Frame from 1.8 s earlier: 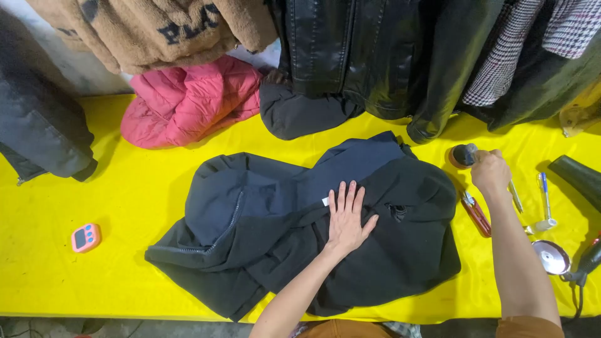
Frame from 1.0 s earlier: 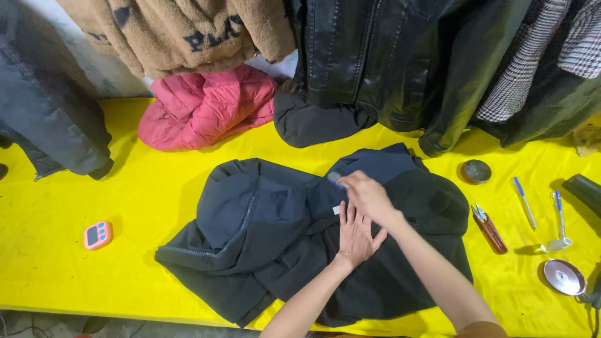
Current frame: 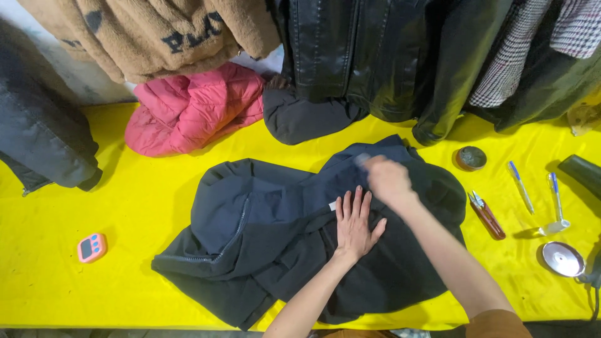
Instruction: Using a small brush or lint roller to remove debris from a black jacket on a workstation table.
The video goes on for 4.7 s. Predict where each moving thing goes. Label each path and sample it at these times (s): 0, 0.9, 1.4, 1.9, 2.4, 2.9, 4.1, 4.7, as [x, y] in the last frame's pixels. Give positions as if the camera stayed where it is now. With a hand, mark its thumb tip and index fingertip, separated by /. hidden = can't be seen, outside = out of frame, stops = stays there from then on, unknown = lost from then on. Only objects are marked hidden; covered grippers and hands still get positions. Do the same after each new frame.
small brush with gray head: [369, 166] [406, 162] [400, 157] [396, 148] [390, 158] [375, 171] [348, 179] [366, 179]
right hand: [370, 175]/[371, 171] [410, 168]/[410, 167] [401, 167]/[398, 161] [396, 154]/[391, 147] [390, 164]/[391, 161] [377, 181]/[370, 174] [354, 183]/[344, 178] [373, 187]/[360, 184]

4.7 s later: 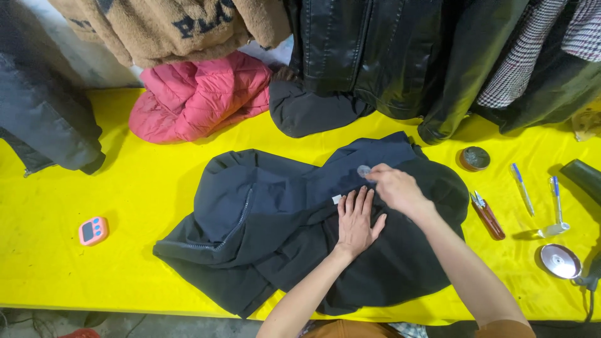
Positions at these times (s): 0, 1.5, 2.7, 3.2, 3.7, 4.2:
small brush with gray head: [372, 176] [360, 176] [402, 144] [367, 156] [358, 176] [379, 176]
right hand: [379, 183]/[366, 180] [371, 182]/[357, 182] [400, 153]/[392, 147] [377, 164]/[364, 162] [370, 177]/[356, 179] [393, 180]/[379, 182]

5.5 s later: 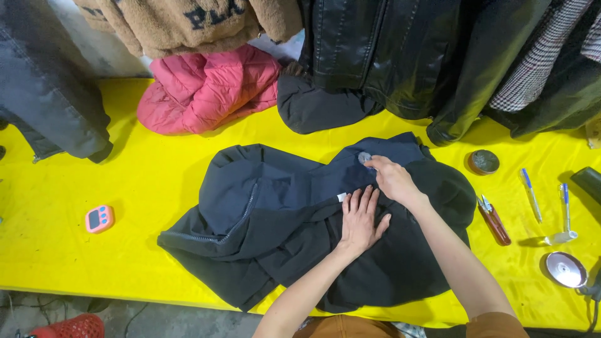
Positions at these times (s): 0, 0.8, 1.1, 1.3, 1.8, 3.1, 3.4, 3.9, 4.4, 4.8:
small brush with gray head: [372, 163] [410, 146] [360, 173] [424, 158] [388, 175] [488, 181] stops
left hand: [391, 215]/[379, 190] [389, 214]/[379, 189] [391, 216]/[377, 194] [390, 215]/[378, 190] [391, 216]/[378, 191] [387, 214]/[376, 189] [306, 187]/[290, 172] [268, 169]/[264, 165] [262, 219]/[248, 196] [313, 199]/[310, 182]
right hand: [380, 172]/[364, 165] [408, 156]/[402, 149] [369, 181]/[354, 178] [423, 167]/[414, 162] [398, 185]/[383, 183] [423, 182]/[433, 166] [403, 194]/[416, 177] [409, 186]/[410, 182] [387, 221]/[388, 207] [335, 206]/[338, 181]

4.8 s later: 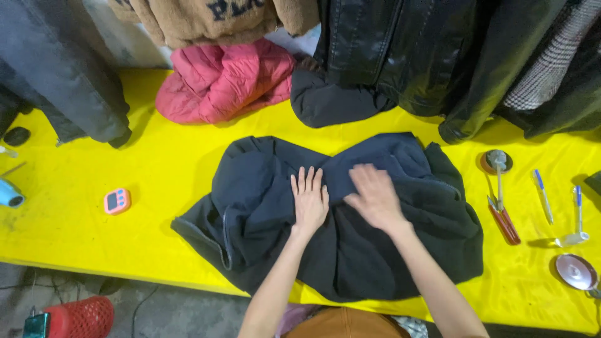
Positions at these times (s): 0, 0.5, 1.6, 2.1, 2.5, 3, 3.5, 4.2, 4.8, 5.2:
left hand: [324, 187]/[322, 170] [314, 187]/[311, 170] [391, 195]/[377, 170] [296, 171]/[283, 152] [359, 184]/[360, 162] [370, 195]/[360, 170] [345, 191]/[317, 169] [344, 190]/[314, 171] [273, 205]/[254, 198] [289, 185]/[280, 181]
right hand: [345, 195]/[349, 169] [355, 175]/[358, 158] [397, 165]/[403, 151] [397, 166]/[402, 153] [399, 166]/[403, 152] [398, 166]/[402, 153] [361, 166]/[365, 150] [409, 172]/[418, 160] [390, 181]/[404, 183] [478, 160]/[477, 167]

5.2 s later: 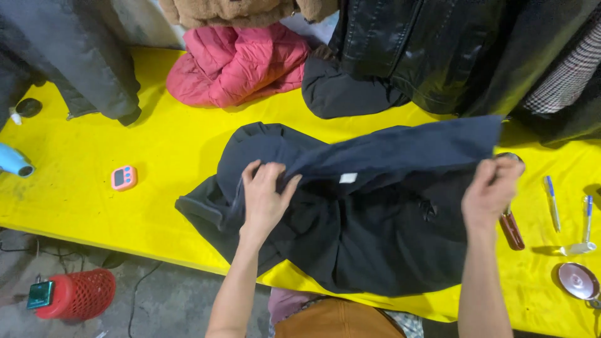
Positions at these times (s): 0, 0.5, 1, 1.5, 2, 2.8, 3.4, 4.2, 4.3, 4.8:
black jacket with navy collar: [336, 205] [340, 205] [340, 202] [340, 202] [341, 206] [350, 204] [347, 202] [350, 198] stops
left hand: [297, 175]/[287, 170] [332, 179]/[312, 161] [307, 169]/[287, 153] [280, 170]/[262, 162] [287, 177]/[293, 192] [312, 165]/[312, 171] [307, 168]/[307, 170] [378, 198]/[370, 169] [377, 198]/[370, 168] [380, 193]/[356, 169]
right hand: [492, 162]/[491, 169] [360, 177]/[372, 151] [391, 184]/[406, 166] [379, 161]/[385, 148] [378, 166]/[386, 161] [423, 152]/[436, 154] [401, 189]/[414, 170] [376, 174]/[389, 151] [356, 183]/[357, 161] [400, 160]/[414, 144]

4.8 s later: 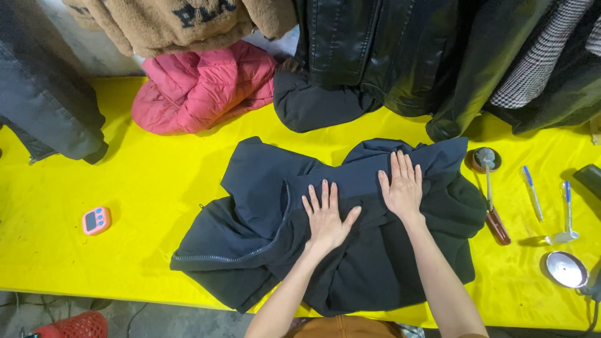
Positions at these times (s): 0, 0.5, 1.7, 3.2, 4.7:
small brush with gray head: [488, 175] [488, 175] [488, 175] [500, 176] [503, 172]
left hand: [361, 209]/[335, 185] [338, 191]/[320, 170] [352, 207]/[338, 182] stops
right hand: [379, 170]/[391, 152] [382, 171]/[394, 153] [496, 193]/[506, 181] [510, 178]/[517, 174] [507, 175]/[507, 174]

